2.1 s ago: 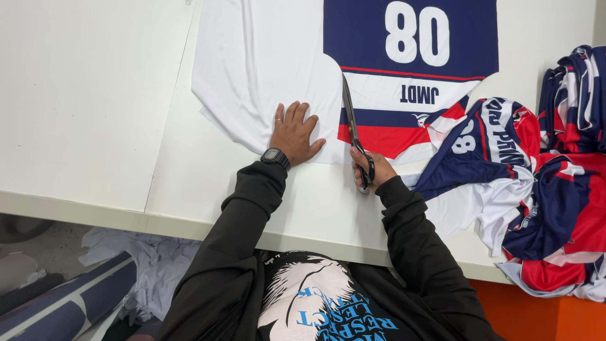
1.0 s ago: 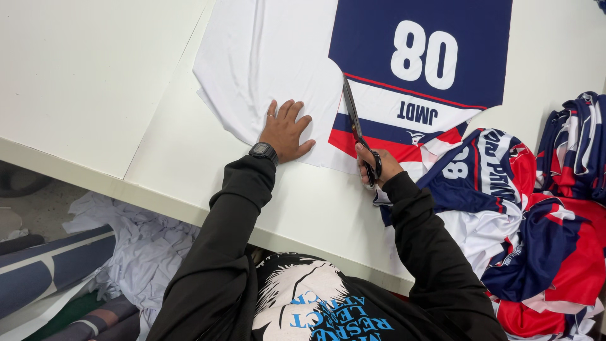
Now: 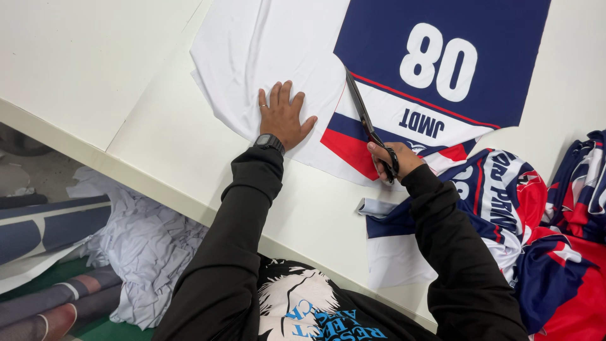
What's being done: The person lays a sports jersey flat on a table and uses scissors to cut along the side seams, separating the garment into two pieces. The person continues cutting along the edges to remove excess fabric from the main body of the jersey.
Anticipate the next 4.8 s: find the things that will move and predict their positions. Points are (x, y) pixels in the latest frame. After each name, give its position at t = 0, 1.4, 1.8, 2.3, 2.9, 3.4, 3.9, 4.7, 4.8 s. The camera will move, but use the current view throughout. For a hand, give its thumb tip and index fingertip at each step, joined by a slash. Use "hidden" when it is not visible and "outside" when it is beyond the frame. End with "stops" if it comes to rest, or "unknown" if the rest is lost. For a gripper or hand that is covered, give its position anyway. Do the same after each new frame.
black-handled scissors: (373, 135) (386, 109) (388, 107) (394, 102) (388, 87) (389, 84) (391, 82) (396, 74) (401, 100)
right hand: (368, 142)/(378, 163) (383, 121)/(400, 139) (387, 122)/(405, 138) (405, 109)/(411, 127) (396, 95)/(406, 110) (398, 93)/(408, 107) (399, 92)/(411, 106) (408, 91)/(420, 100) (410, 118)/(416, 123)

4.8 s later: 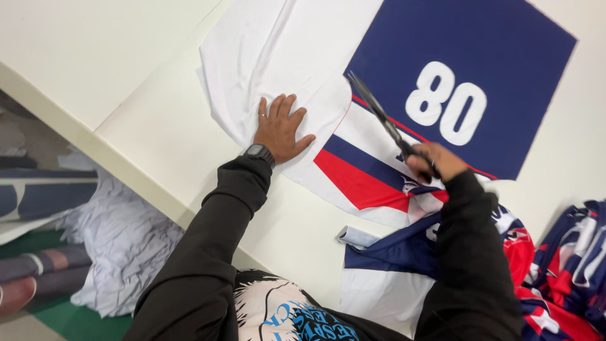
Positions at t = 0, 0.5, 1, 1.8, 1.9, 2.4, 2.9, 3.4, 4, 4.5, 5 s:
black-handled scissors: (399, 138) (384, 178) (366, 203) (311, 243) (283, 234) (294, 210) (295, 208) (291, 207) (296, 197) (299, 191) (305, 178)
navy jersey panel with number 08: (445, 104) (445, 104) (445, 104) (413, 160) stops
white fabric offcut: (279, 66) (303, 31) (301, 29) (269, 70) (267, 75) stops
left hand: (312, 136)/(303, 108) (292, 75)/(287, 79) (261, 118)/(264, 86) (255, 167)/(263, 136) (278, 151)/(288, 121) (284, 146)/(290, 114) (284, 147)/(291, 115) (284, 146)/(292, 113) (302, 125)/(304, 90) (302, 124)/(305, 91) unknown
right hand: (405, 158)/(410, 164) (360, 201)/(388, 199) (348, 228)/(375, 229) (284, 268)/(295, 268) (274, 253)/(267, 260) (286, 219)/(280, 236) (286, 216)/(281, 233) (279, 214)/(277, 232) (287, 204)/(281, 223) (287, 198)/(285, 217) (297, 183)/(291, 203)

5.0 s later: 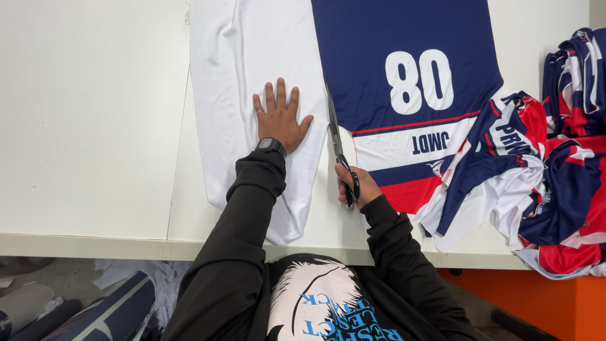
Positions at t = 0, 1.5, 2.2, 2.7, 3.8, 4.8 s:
black-handled scissors: (340, 156) (336, 137) (333, 121) (333, 108) (331, 89) (328, 79)
right hand: (337, 164)/(342, 183) (334, 143)/(338, 164) (327, 130)/(336, 148) (328, 113)/(334, 134) (328, 92)/(332, 116) (320, 83)/(329, 104)

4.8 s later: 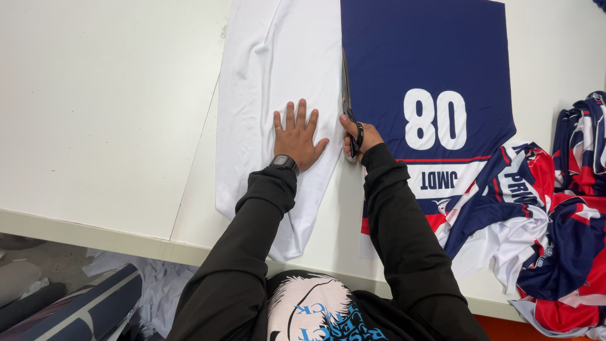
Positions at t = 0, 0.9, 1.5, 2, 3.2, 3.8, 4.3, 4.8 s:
black-handled scissors: (349, 112) (348, 95) (347, 85) (347, 73) (347, 56) (347, 48) (347, 37) (348, 31)
right hand: (341, 114)/(346, 135) (345, 95)/(345, 120) (341, 86)/(345, 108) (343, 73)/(345, 97) (344, 55)/(345, 83) (342, 47)/(345, 73) (339, 38)/(344, 63) (342, 30)/(346, 57)

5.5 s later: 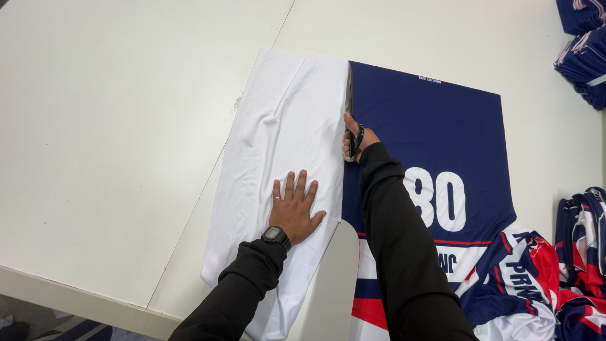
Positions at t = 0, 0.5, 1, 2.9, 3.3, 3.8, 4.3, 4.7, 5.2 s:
black-handled scissors: (350, 114) (351, 109) (349, 106) (354, 220) (308, 246) (369, 315) outside (417, 296) (346, 150)
navy jersey panel with number 08: (430, 199) (430, 199) (430, 199) (430, 199) (430, 199) (430, 199) (368, 214) (291, 213) (280, 196)
white fabric offcut: (280, 189) (280, 189) (280, 189) (222, 279) outside hidden hidden hidden hidden
left hand: (322, 212)/(313, 181) (321, 210)/(313, 180) (322, 212)/(312, 181) (221, 272)/(221, 256) outside (293, 266)/(292, 251) (285, 247)/(279, 220) (236, 241)/(220, 220) (221, 289)/(209, 267)
right hand: (346, 113)/(348, 134) (346, 108)/(347, 130) (344, 105)/(346, 128) (311, 242)/(319, 239) (292, 273)/(299, 263) (347, 328)/(358, 323) outside (392, 316)/(411, 311) (354, 175)/(364, 156)

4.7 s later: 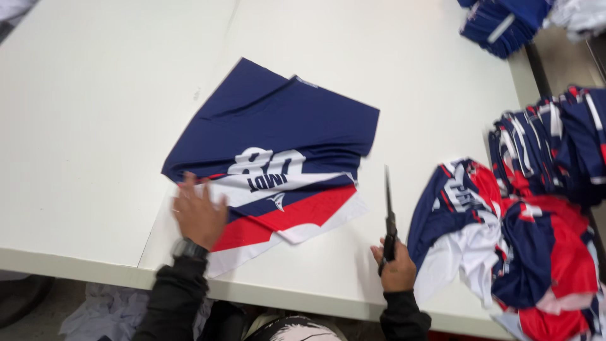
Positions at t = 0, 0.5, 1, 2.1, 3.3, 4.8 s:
black-handled scissors: (390, 224) (315, 117) (405, 104) (342, 68) (323, 272) (295, 261)
navy jersey panel with number 08: (270, 166) (260, 157) (325, 134) (315, 114) (318, 141) (318, 141)
left hand: (226, 200)/(208, 183) (216, 239)/(204, 224) (245, 205)/(232, 187) (231, 168)/(214, 146) (239, 228)/(234, 222) (247, 234)/(241, 225)
right hand: (372, 245)/(387, 237) (325, 137)/(332, 120) (401, 133)/(421, 128) (342, 102)/(358, 87) (335, 292)/(339, 303) (302, 276)/(311, 290)

